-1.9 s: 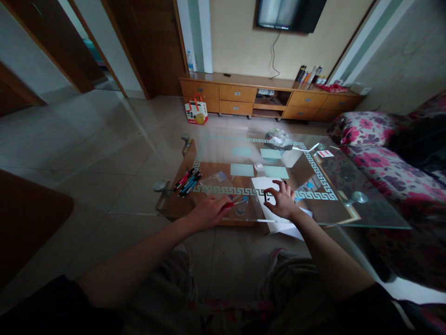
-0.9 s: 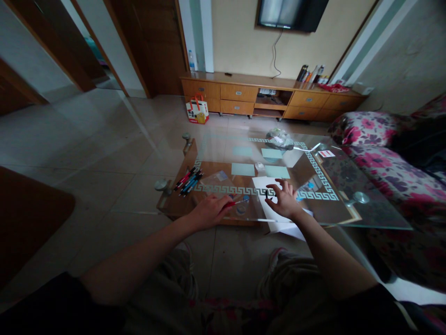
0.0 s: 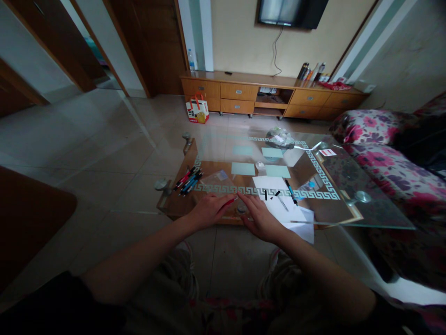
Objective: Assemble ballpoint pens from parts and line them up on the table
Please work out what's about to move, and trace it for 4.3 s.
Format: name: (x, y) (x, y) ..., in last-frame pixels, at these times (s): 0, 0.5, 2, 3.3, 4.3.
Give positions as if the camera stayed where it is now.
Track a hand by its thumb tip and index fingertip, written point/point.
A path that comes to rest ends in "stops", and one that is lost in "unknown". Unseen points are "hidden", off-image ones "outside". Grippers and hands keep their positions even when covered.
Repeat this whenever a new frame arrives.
right hand: (245, 217)/(239, 193) (245, 216)/(239, 194) (272, 187)/(272, 181) (265, 194)/(263, 187) (250, 216)/(239, 204)

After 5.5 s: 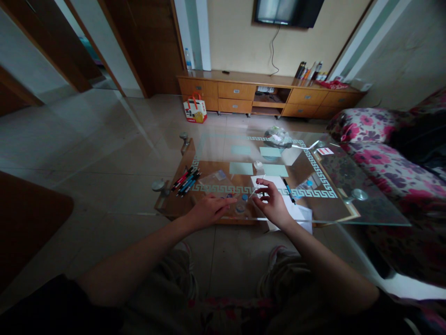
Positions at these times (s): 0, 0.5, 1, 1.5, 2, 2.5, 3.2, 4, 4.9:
red pen barrel: hidden hidden hidden hidden hidden hidden (223, 202) (241, 200) (266, 196)
left hand: (228, 208)/(236, 201) (228, 208)/(236, 201) (228, 208)/(236, 201) (227, 208)/(236, 201) (228, 208)/(236, 200) (228, 207)/(236, 201) (226, 189)/(226, 188) (239, 196)/(243, 199) (230, 186)/(228, 184)
right hand: (255, 197)/(258, 181) (253, 199)/(258, 182) (258, 202)/(255, 185) (257, 204)/(254, 191) (259, 201)/(254, 190) (259, 201)/(254, 192) (249, 201)/(245, 191) (248, 206)/(244, 201) (260, 195)/(258, 192)

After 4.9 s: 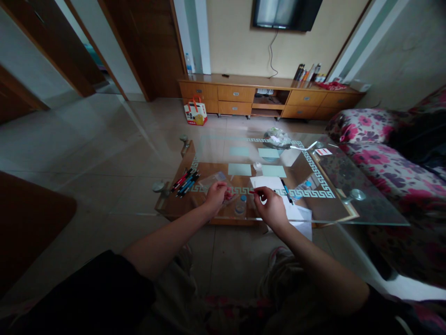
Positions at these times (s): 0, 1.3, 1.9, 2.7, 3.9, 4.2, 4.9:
red pen barrel: (263, 196) (248, 195) (248, 195) (247, 194) (245, 201) (244, 199) (239, 200)
left hand: (228, 187)/(226, 185) (229, 203)/(227, 188) (232, 209)/(227, 191) (230, 204)/(236, 194) (229, 201)/(231, 201) (230, 194)/(229, 193) (233, 192)/(233, 191)
right hand: (257, 195)/(255, 192) (239, 219)/(237, 214) (240, 246)/(235, 215) (244, 215)/(244, 199) (252, 207)/(249, 201) (244, 203)/(245, 202) (241, 206)/(241, 204)

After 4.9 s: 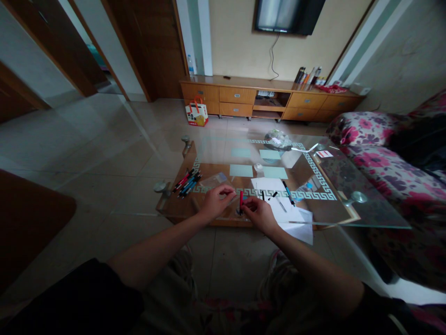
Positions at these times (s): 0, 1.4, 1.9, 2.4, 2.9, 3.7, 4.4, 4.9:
red pen barrel: (241, 201) (239, 204) (239, 202) (240, 201) (236, 196) stops
left hand: (235, 193)/(235, 192) (235, 194)/(237, 194) (235, 196)/(239, 194) (242, 204)/(242, 203) (239, 199)/(239, 199) stops
right hand: (243, 207)/(243, 205) (242, 210)/(240, 208) (243, 209)/(240, 207) (243, 207)/(241, 206) (272, 195)/(267, 189) (265, 198)/(263, 191) (260, 198)/(259, 195) (257, 199)/(259, 199)

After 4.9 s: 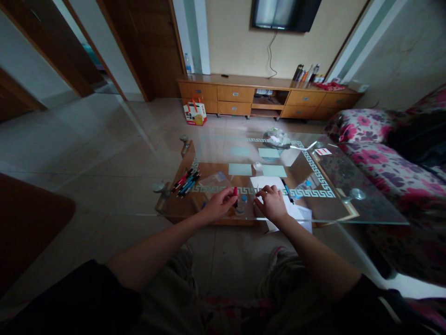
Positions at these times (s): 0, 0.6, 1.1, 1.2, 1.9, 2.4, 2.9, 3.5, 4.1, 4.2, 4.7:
red pen barrel: (236, 195) (235, 196) (235, 196) (235, 196) (236, 196) (235, 196) (237, 198) (240, 204) (241, 205) (241, 205) (239, 210)
thin pen ink refill: (256, 195) (254, 196) (251, 199) (251, 199) (250, 199) (254, 187) (259, 186) (252, 193) (250, 194) (250, 194) (248, 198)
left hand: (238, 198)/(239, 197) (238, 198)/(239, 198) (238, 198)/(239, 198) (238, 198)/(239, 198) (238, 198)/(240, 198) (238, 198)/(239, 198) (240, 202)/(240, 202) (241, 208)/(243, 207) (243, 208)/(242, 212) stops
right hand: (256, 198)/(258, 197) (255, 201)/(258, 201) (258, 206)/(259, 206) (258, 207)/(260, 207) (258, 208)/(260, 207) (252, 197)/(257, 200) (254, 190)/(255, 192) (253, 191)/(252, 192) (251, 192)/(251, 196) (251, 192)/(251, 197) (249, 195)/(249, 199)

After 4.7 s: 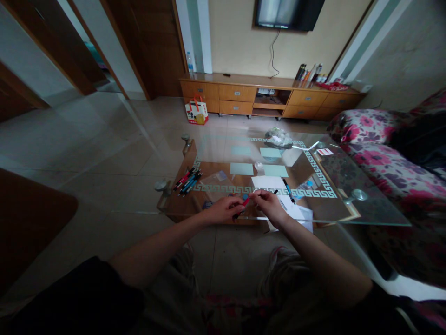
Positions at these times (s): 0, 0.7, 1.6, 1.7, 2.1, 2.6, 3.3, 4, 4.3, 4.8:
thin pen ink refill: (250, 197) (250, 198) (247, 190) (245, 188) (242, 188) (243, 189) (243, 188) (249, 190) (250, 192) (251, 194)
left hand: (247, 208)/(244, 212) (247, 209)/(244, 211) (246, 208)/(245, 205) (245, 207)/(244, 204) (244, 206)/(242, 203) (245, 207)/(243, 204) (245, 207)/(243, 205) (245, 208)/(244, 206) stops
right hand: (251, 194)/(251, 198) (250, 194)/(250, 198) (255, 190)/(251, 190) (267, 182)/(264, 184) (263, 194)/(262, 190) (263, 196)/(260, 191) (262, 197)/(260, 193) (261, 187)/(262, 186) stops

